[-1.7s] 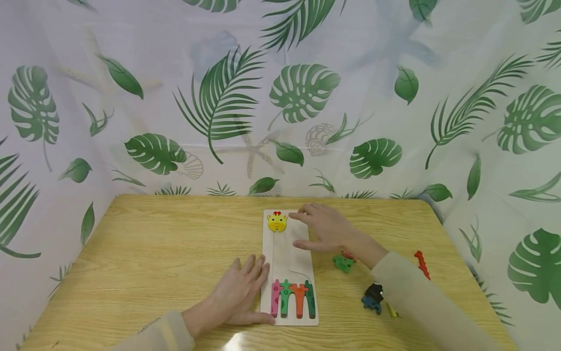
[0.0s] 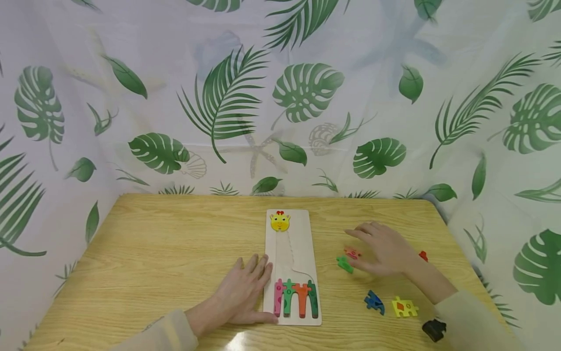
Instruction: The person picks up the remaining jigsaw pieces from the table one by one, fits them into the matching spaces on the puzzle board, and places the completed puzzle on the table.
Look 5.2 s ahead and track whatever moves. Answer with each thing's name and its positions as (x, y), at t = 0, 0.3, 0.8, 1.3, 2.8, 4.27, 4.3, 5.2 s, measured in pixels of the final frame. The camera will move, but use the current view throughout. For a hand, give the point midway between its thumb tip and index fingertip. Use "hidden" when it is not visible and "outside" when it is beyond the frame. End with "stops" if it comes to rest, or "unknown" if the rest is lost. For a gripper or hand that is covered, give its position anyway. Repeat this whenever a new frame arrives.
small blue jigsaw piece: hidden hidden hidden (398, 260) (399, 261) (390, 259) (389, 258) (370, 254)
right hand: (350, 240) (357, 245) (369, 249) (380, 252) (391, 253) (386, 252) (385, 251) (369, 247)

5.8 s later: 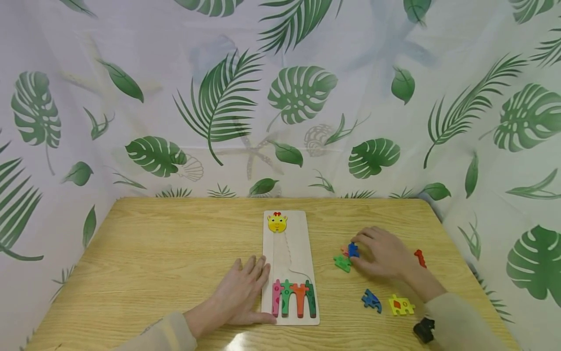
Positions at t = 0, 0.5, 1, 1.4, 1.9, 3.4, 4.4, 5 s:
small blue jigsaw piece: (354, 251) (344, 248) (335, 244) (325, 243) (313, 240) (290, 240) (281, 239) (280, 237)
right hand: (354, 244) (345, 241) (337, 239) (328, 237) (317, 235) (296, 235) (288, 235) (287, 233)

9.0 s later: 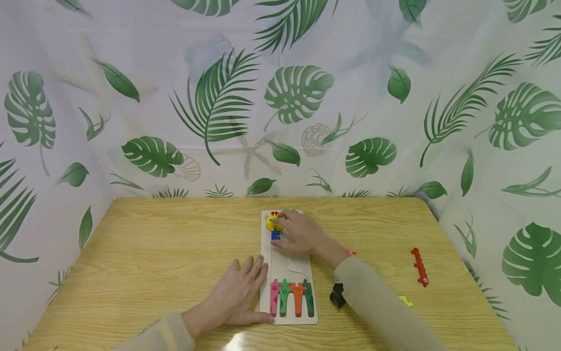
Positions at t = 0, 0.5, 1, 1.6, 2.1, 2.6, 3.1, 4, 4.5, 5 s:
right hand: (281, 227) (284, 227) (287, 226) (296, 225) (306, 224) (315, 230) (326, 234) (340, 245) (345, 247) (349, 247)

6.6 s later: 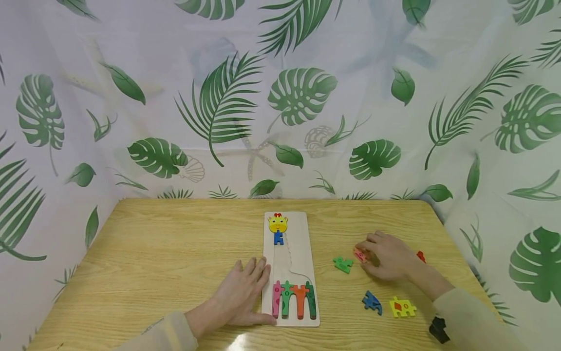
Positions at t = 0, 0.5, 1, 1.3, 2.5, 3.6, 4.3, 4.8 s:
small salmon-pink jigsaw piece: (360, 255) (362, 255) (363, 258) (363, 258) (363, 258) (362, 258) (356, 257) (344, 257)
right hand: (361, 249) (361, 250) (363, 252) (363, 251) (361, 251) (360, 251) (355, 249) (345, 249)

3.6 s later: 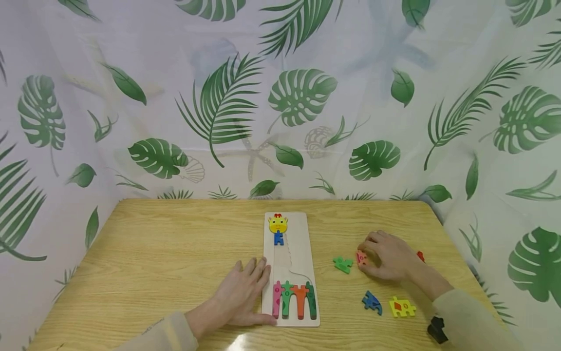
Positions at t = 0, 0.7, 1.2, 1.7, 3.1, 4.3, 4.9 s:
small salmon-pink jigsaw piece: (362, 258) (356, 257) (344, 257) (334, 258) (309, 256) (290, 253) (283, 250)
right hand: (360, 251) (355, 249) (345, 250) (335, 250) (313, 249) (295, 245) (290, 244)

